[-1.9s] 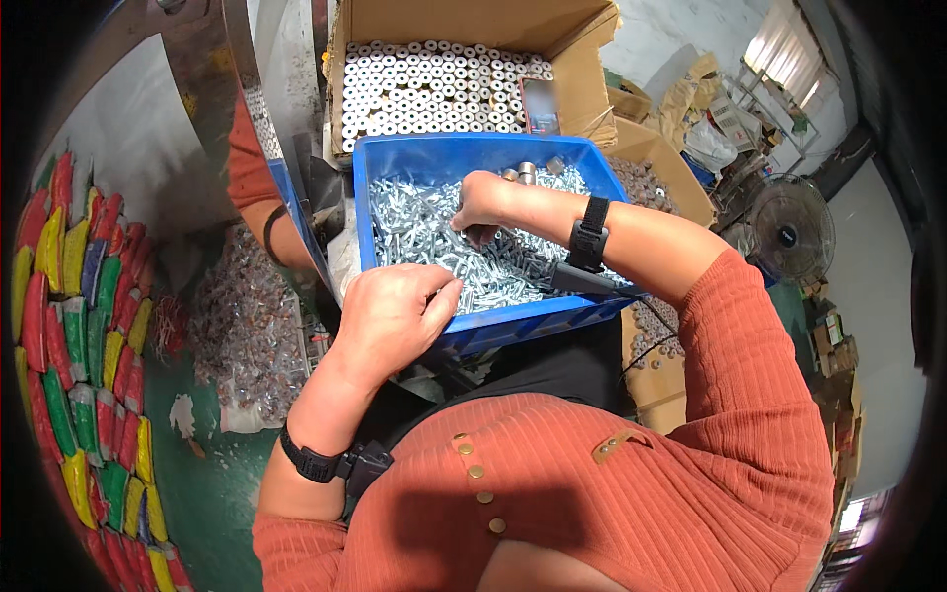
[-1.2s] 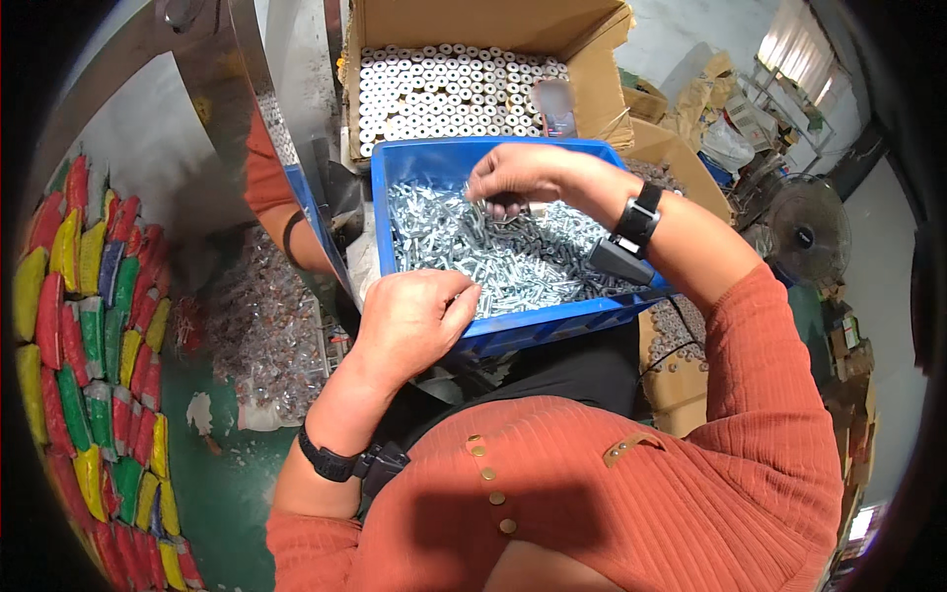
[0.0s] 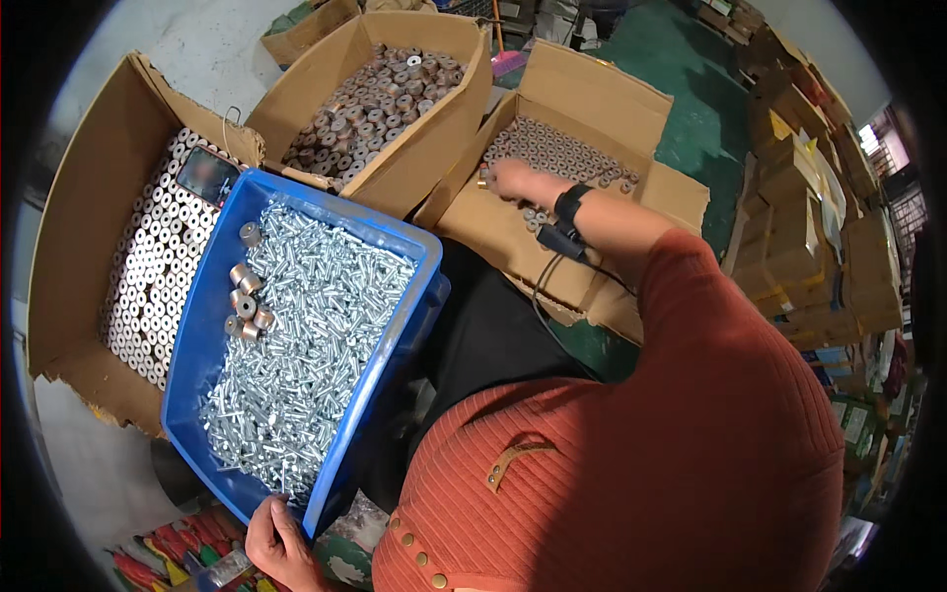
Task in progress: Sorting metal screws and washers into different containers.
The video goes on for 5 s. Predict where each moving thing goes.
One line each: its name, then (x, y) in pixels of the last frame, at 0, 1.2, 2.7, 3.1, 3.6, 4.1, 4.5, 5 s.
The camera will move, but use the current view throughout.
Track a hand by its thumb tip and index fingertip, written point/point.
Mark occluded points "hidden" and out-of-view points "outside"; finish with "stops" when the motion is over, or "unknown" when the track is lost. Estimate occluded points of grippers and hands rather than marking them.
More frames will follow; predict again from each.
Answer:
small metal bushing: (484, 181) (500, 126) hidden hidden hidden hidden hidden hidden
small bunch of silver screws: hidden hidden hidden hidden hidden hidden (293, 361) (220, 332)
left hand: (270, 503)/(275, 502) (283, 507)/(288, 509) (286, 495)/(288, 495) stops
right hand: (494, 184)/(496, 188) (473, 111)/(469, 117) (272, 234)/(277, 215) (182, 411)/(199, 387) (202, 374)/(212, 363) (315, 380)/(297, 389) (308, 374)/(308, 375) (201, 347)/(212, 355)

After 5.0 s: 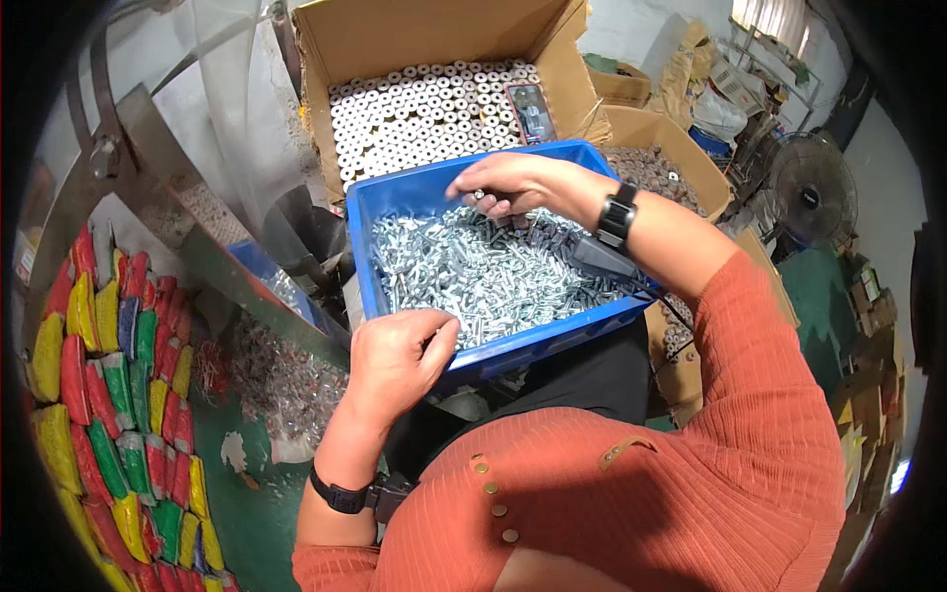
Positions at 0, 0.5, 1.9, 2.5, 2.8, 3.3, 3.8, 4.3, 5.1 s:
small bunch of silver screws: (478, 195) (426, 211) hidden hidden hidden hidden hidden hidden hidden
left hand: (452, 325)/(447, 324) (454, 326)/(449, 331) (408, 324)/(402, 327) (422, 329)/(414, 335) (434, 330)/(422, 328) (418, 339)/(411, 340) (425, 351)/(417, 356) (406, 355)/(398, 357) (413, 348)/(405, 348)
right hand: (454, 186)/(447, 200) (437, 216)/(440, 207) (662, 323)/(660, 321) (664, 340)/(665, 323) (691, 310)/(689, 302) (683, 184)/(677, 179) (675, 193)/(665, 178) (659, 175)/(647, 167) (652, 197)/(638, 185)

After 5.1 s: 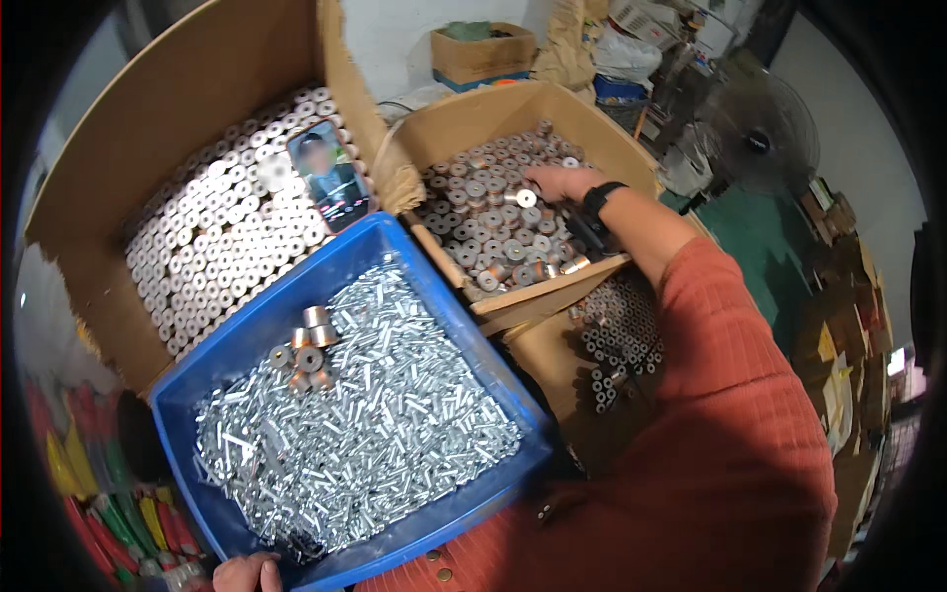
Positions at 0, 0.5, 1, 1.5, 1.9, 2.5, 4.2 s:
thick metal washer: hidden (542, 129) (330, 291) (191, 391) hidden hidden hidden
left hand: (268, 563)/(264, 559) (277, 562)/(278, 563) (277, 554)/(275, 552) (283, 555)/(282, 549) (281, 552)/(278, 542) (274, 546)/(270, 538) (284, 555)/(285, 549)
right hand: (545, 195)/(525, 182) (549, 139)/(533, 130) (325, 299)/(344, 277) (187, 394)/(222, 384) (142, 402)/(150, 378) (393, 420)/(357, 414) (223, 412)/(240, 415)

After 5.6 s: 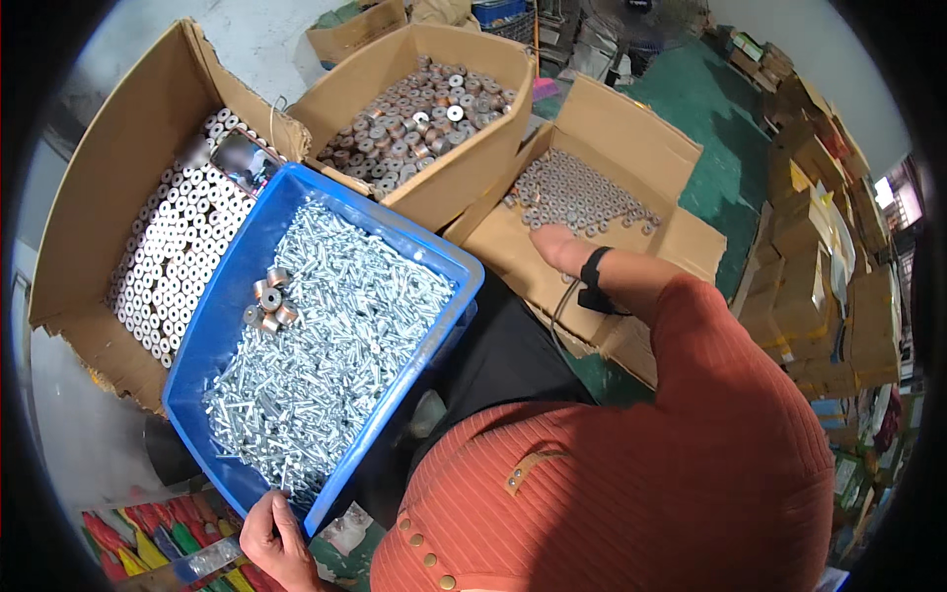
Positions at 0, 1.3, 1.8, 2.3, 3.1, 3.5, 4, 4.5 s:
small metal bushing: hidden hidden hidden (506, 204) (543, 130) hidden hidden hidden
left hand: (269, 499)/(277, 499) (265, 506)/(259, 507) (260, 506)/(257, 509) (270, 507)/(270, 509) (280, 501)/(279, 502) (287, 496)/(287, 497) stops
right hand: (544, 244)/(543, 245) (547, 268)/(543, 269) (522, 257)/(525, 261) (518, 197)/(517, 199) (519, 110)/(514, 116) (430, 158)/(439, 147) (414, 160)/(437, 149) (353, 82)/(344, 97)

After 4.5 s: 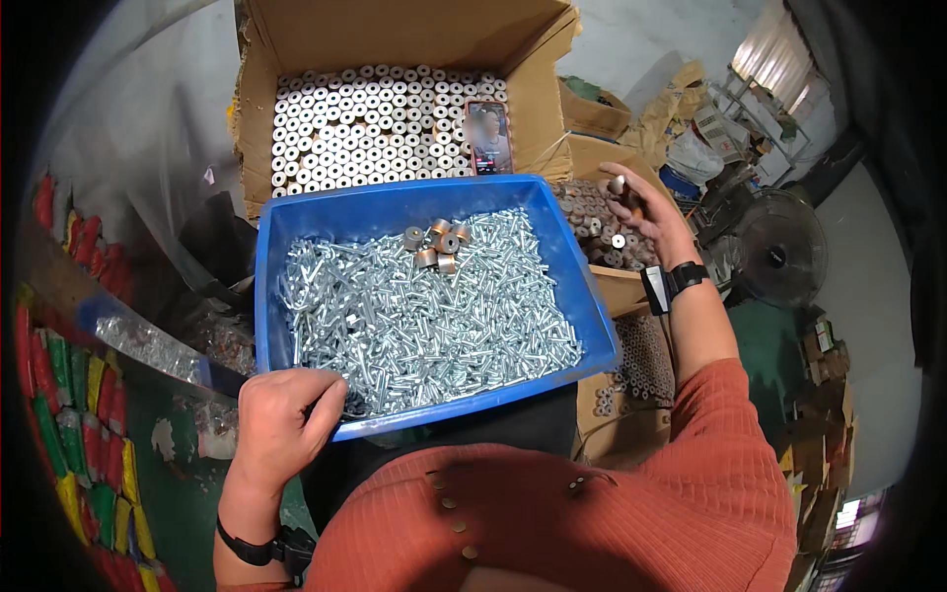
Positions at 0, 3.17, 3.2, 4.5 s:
left hand: (340, 387)/(334, 387) outside outside (370, 403)/(347, 410)
right hand: (620, 176)/(601, 176) (503, 208)/(485, 196) (470, 227)/(449, 206) (372, 282)/(378, 266)

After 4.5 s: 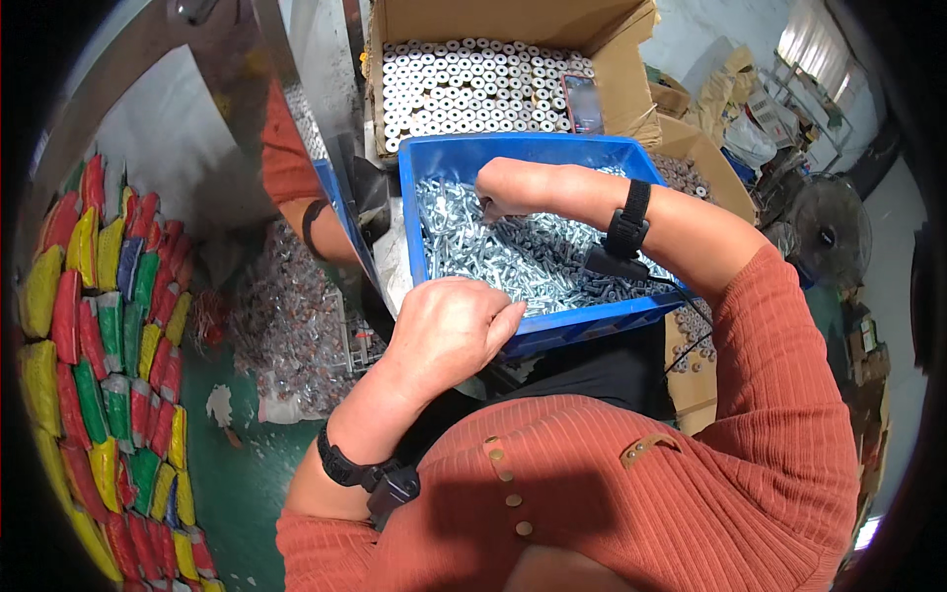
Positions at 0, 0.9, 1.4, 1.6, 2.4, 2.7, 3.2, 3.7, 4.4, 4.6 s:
thick metal washer: hidden hidden hidden hidden hidden hidden (697, 171) (549, 182) (386, 137) hidden
left hand: (520, 309)/(490, 321) (518, 306)/(504, 306) (467, 314)/(469, 316) (451, 308)/(454, 311) (466, 310)/(458, 314) (456, 316)/(451, 319) (467, 318)/(467, 320) (480, 310)/(477, 313) (511, 299)/(492, 309) (501, 304)/(483, 311)
right hand: (491, 222)/(495, 208) (385, 125)/(383, 114) (700, 188)/(688, 187) (699, 282)/(695, 289) (721, 245)/(709, 243) (671, 219)/(658, 203) (694, 168)/(689, 170) (567, 198)/(550, 181) (403, 135)/(385, 129) (479, 129)/(468, 133)

